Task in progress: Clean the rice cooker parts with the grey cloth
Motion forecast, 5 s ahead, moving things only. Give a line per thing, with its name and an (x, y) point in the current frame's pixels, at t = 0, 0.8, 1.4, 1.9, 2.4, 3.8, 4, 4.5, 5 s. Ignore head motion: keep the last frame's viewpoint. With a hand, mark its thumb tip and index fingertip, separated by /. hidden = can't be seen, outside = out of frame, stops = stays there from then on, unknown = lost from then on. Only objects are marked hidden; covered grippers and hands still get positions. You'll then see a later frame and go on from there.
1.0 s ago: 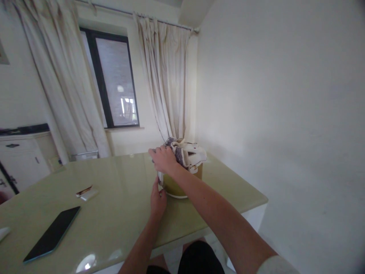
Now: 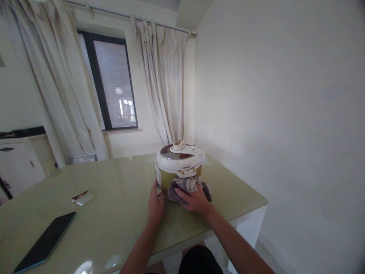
grey patterned cloth: (188, 190) (204, 163) (176, 157) (198, 156) (207, 167) (210, 167) (199, 169) (184, 159) (168, 185)
right hand: (180, 200)/(174, 191) (192, 156)/(190, 149) (157, 163)/(156, 153) (185, 152)/(185, 144) (202, 151)/(203, 150) (203, 152)/(203, 151) (190, 160)/(189, 154) (167, 157)/(169, 153) (145, 186)/(146, 186)

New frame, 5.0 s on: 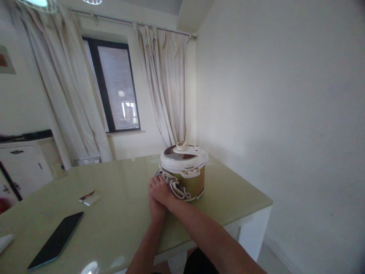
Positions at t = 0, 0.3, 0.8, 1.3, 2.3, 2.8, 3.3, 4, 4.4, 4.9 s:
grey patterned cloth: (172, 185) (181, 189) (207, 187) (194, 196) (177, 186) (180, 196) (206, 189) (185, 195) (174, 176) (174, 160)
left hand: (163, 189)/(162, 181) (165, 192)/(160, 182) (163, 190)/(161, 182) (155, 187)/(160, 181) (147, 191)/(159, 185) (149, 189)/(160, 184) (152, 188)/(159, 183) (152, 187)/(159, 183) (156, 187)/(161, 186) (159, 188)/(160, 183)
right hand: (150, 186)/(151, 186) (163, 194)/(159, 190) (209, 170)/(207, 168) (181, 194)/(182, 185) (160, 184)/(160, 176) (167, 199)/(162, 194) (208, 175)/(207, 173) (171, 195)/(169, 186) (153, 176)/(153, 175) (158, 157)/(158, 156)

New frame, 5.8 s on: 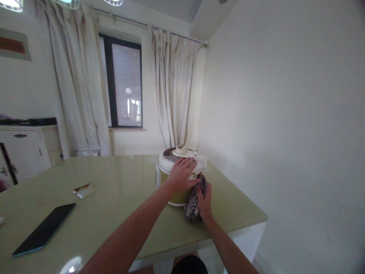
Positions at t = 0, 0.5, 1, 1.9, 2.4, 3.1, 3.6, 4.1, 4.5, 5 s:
grey patterned cloth: (195, 200) (202, 177) (189, 167) (167, 154) (174, 156) (179, 161) (172, 168) (167, 156) (168, 184) (181, 199)
left hand: (200, 180)/(198, 163) (195, 174)/(196, 156) (188, 156)/(184, 140) (162, 154)/(164, 152) (176, 160)/(170, 151) (178, 165)/(172, 159) (168, 174)/(171, 163) (170, 156)/(165, 155) (168, 189)/(164, 176) (176, 199)/(188, 193)
right hand: (200, 185)/(203, 178) (195, 166)/(195, 159) (169, 152)/(164, 149) (178, 144)/(177, 149) (174, 148)/(174, 149) (174, 146)/(174, 150) (174, 145)/(174, 150) unknown

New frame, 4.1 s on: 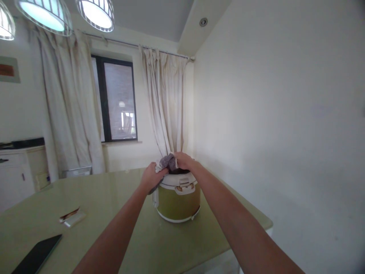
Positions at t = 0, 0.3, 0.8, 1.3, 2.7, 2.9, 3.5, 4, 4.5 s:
grey patterned cloth: (164, 167) (166, 198) (181, 214) (163, 169) (168, 205) (181, 215) (158, 195) (181, 169) (199, 180)
left hand: (166, 168)/(161, 167) (167, 204)/(162, 190) (176, 214)/(188, 206) (166, 176)/(163, 171) (170, 211)/(165, 196) (177, 221)/(181, 206) (163, 200)/(160, 191) (186, 178)/(181, 168) unknown

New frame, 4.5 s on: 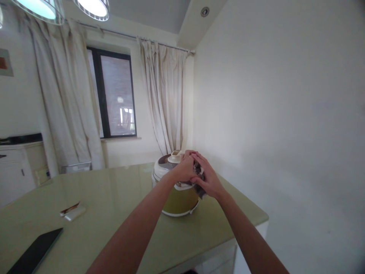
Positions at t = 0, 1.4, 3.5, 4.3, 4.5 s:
grey patterned cloth: (197, 177) (194, 206) (197, 203) (163, 196) (163, 203)
right hand: (189, 182)/(191, 157) (195, 195)/(201, 189) (199, 194)/(204, 188) (155, 204)/(150, 195) (153, 209)/(151, 204)

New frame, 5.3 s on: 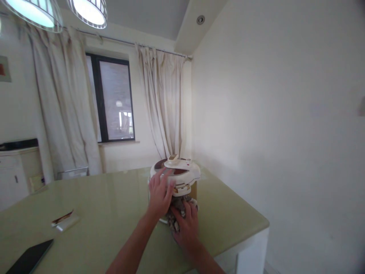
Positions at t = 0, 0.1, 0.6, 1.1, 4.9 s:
grey patterned cloth: (181, 211) (179, 209) (162, 214) (169, 220) hidden
left hand: (172, 184)/(170, 172) (168, 177)/(170, 170) (162, 171)/(168, 171) (163, 173)/(168, 171) (178, 189)/(185, 177)
right hand: (174, 222)/(173, 206) (170, 223)/(168, 207) (151, 220)/(144, 209) (166, 229)/(162, 218) unknown

